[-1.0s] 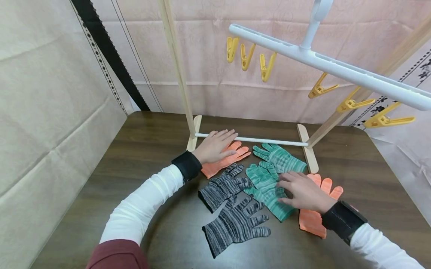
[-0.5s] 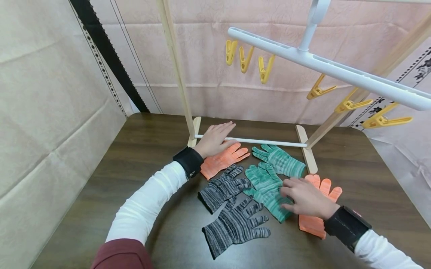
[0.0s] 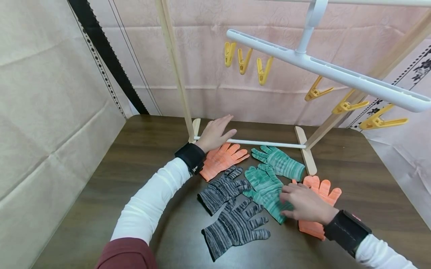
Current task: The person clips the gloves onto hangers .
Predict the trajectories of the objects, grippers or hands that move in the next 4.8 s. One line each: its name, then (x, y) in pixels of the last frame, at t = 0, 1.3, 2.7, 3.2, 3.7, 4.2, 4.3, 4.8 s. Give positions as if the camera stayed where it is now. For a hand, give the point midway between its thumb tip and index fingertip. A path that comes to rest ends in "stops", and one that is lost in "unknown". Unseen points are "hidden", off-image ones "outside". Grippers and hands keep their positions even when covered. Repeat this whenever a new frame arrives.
left hand: (233, 123) (228, 87) (224, 69) (226, 62) (226, 55) (221, 49) (220, 47) (223, 50)

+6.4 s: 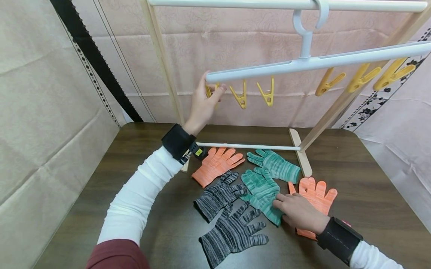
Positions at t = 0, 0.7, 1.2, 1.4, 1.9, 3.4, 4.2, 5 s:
light blue hanger with yellow clips: (304, 64) (304, 63) (305, 63) (305, 62) (306, 63) (314, 63) (318, 65) (319, 65)
green knit glove: (262, 194) (260, 191) (259, 190) (258, 189) (256, 185) (244, 168) (229, 154) (229, 153)
left hand: (216, 77) (217, 83) (217, 86) (218, 86) (220, 89) (229, 97) (230, 98) (235, 100)
right hand: (278, 212) (275, 206) (272, 198) (270, 198) (264, 189) (246, 150) (231, 135) (231, 128)

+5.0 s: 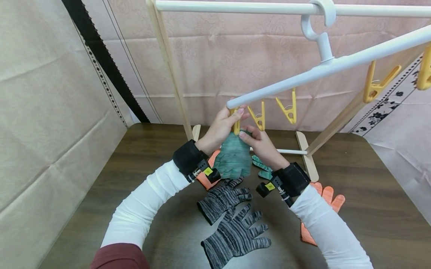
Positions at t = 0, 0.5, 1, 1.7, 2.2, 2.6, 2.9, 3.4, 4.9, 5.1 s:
light blue hanger with yellow clips: (327, 69) (327, 69) (322, 66) (313, 66) (310, 67) (305, 66) stops
green knit glove: (234, 155) (234, 155) (233, 151) (231, 142) (230, 138) (226, 130) (223, 129) (221, 127) (218, 123) (218, 123)
left hand: (241, 103) (240, 102) (239, 103) (230, 107) (225, 112) (223, 112) (220, 114) (216, 120) (205, 139) (205, 141)
right hand: (236, 131) (236, 131) (237, 130) (240, 141) (244, 148) (251, 153) (258, 157) (268, 163) (288, 170) (289, 169)

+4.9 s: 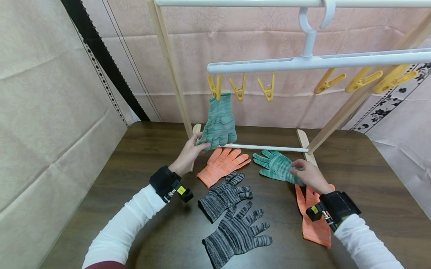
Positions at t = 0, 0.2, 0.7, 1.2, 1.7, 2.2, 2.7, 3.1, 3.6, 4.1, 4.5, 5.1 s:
left hand: (206, 137) (206, 139) (205, 143) (207, 148) (211, 150) (214, 152) (221, 158) (230, 149) (234, 128) (236, 112) (237, 98) (240, 84)
right hand: (290, 168) (291, 168) (295, 167) (298, 168) (298, 169) (295, 172) (292, 172) (292, 172) (292, 173) (292, 171) (292, 170) (297, 162)

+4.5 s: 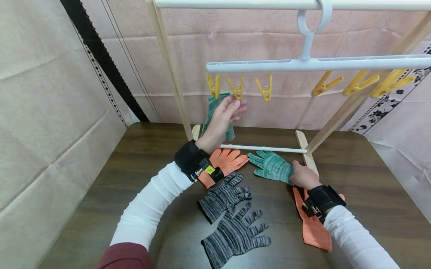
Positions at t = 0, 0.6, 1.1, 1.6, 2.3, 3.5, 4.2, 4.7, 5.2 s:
light blue hanger with yellow clips: (304, 65) (304, 65) (305, 65) (306, 65) (313, 66) (317, 66) (319, 66) stops
green knit glove: (274, 167) (275, 166) (276, 163) (273, 159) (267, 159) (255, 154) (255, 152) stops
left hand: (236, 98) (239, 84) (243, 79) (245, 81) (250, 85) (253, 90) (257, 93) (261, 94) (261, 95)
right hand: (291, 171) (296, 163) (296, 156) (279, 150) (268, 144) (256, 139) (255, 136) (254, 134) (255, 131)

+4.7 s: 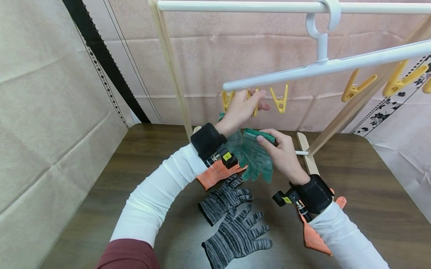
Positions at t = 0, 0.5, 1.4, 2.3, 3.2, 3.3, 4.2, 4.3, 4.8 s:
light blue hanger with yellow clips: (322, 68) (322, 68) (326, 71) (327, 71) (316, 67) (315, 66) (309, 66) stops
green knit glove: (257, 154) (257, 153) (250, 146) (249, 144) (248, 139) (248, 138) (247, 132) (244, 131) (243, 130)
left hand: (262, 96) (262, 97) (268, 95) (269, 98) (256, 101) (253, 103) (237, 121) (237, 125) (230, 135)
right hand: (256, 136) (256, 132) (256, 124) (257, 118) (255, 125) (255, 128) (271, 156) (275, 161) (287, 175)

